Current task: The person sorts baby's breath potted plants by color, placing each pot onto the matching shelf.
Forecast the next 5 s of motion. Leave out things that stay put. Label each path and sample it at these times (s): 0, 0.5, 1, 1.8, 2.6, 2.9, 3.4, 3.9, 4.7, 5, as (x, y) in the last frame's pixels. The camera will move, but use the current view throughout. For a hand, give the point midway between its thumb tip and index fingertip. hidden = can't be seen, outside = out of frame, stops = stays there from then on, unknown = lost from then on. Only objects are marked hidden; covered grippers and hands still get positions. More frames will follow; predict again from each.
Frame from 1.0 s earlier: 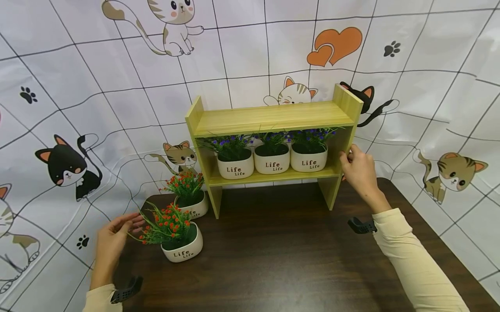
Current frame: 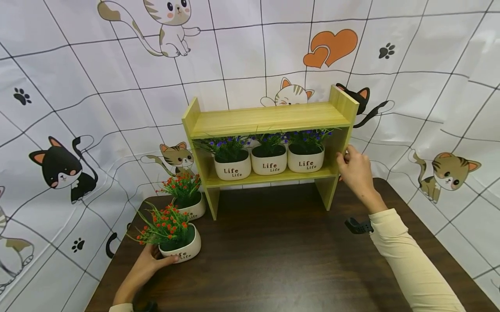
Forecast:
white pot with orange flowers: (177, 238) (178, 238) (182, 238) (197, 211) (213, 191) (218, 185) (228, 170) (236, 155) (259, 125) (268, 116)
left hand: (170, 241) (172, 240) (174, 239) (191, 215) (206, 196) (211, 189) (220, 178) (230, 164) (248, 132) (255, 121)

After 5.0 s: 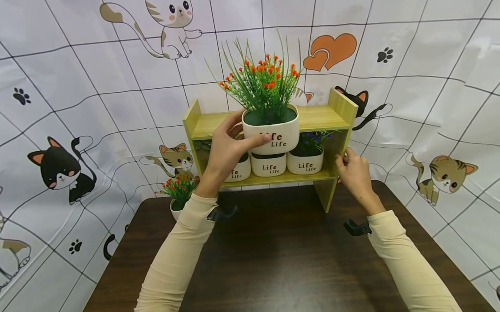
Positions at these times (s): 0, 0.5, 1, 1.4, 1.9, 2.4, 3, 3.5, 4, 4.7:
white pot with orange flowers: (270, 117) (285, 101) (293, 92) (290, 90) (286, 97) stops
left hand: (256, 122) (270, 105) (280, 95) (278, 94) (277, 100) (274, 99) (271, 97) (264, 91) (249, 86) (227, 97)

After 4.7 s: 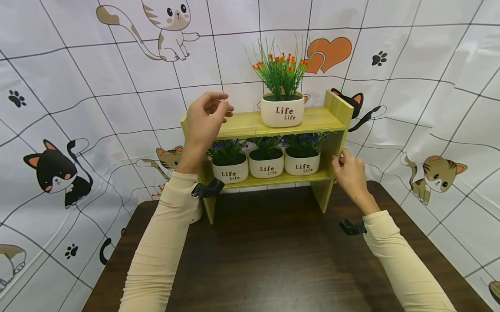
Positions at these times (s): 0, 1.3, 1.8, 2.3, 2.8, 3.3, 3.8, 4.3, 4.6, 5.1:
white pot with orange flowers: (195, 212) (195, 212) (195, 212) (195, 212) (195, 212) (186, 204) (186, 204) (187, 205) (186, 202) (185, 188)
left hand: (225, 100) (171, 142) (153, 162) (153, 185) (160, 201) (172, 206) (177, 208) (176, 208) (175, 204) (166, 194)

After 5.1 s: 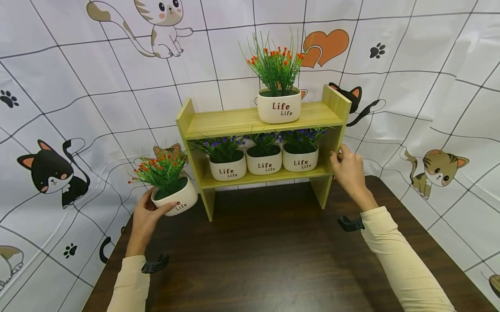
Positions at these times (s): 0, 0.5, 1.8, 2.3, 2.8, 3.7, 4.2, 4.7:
white pot with orange flowers: (171, 188) (170, 177) (205, 118) (214, 105) (228, 99) (235, 97) stops
left hand: (164, 192) (164, 183) (194, 125) (203, 109) (218, 101) (223, 103) (223, 102) (211, 102)

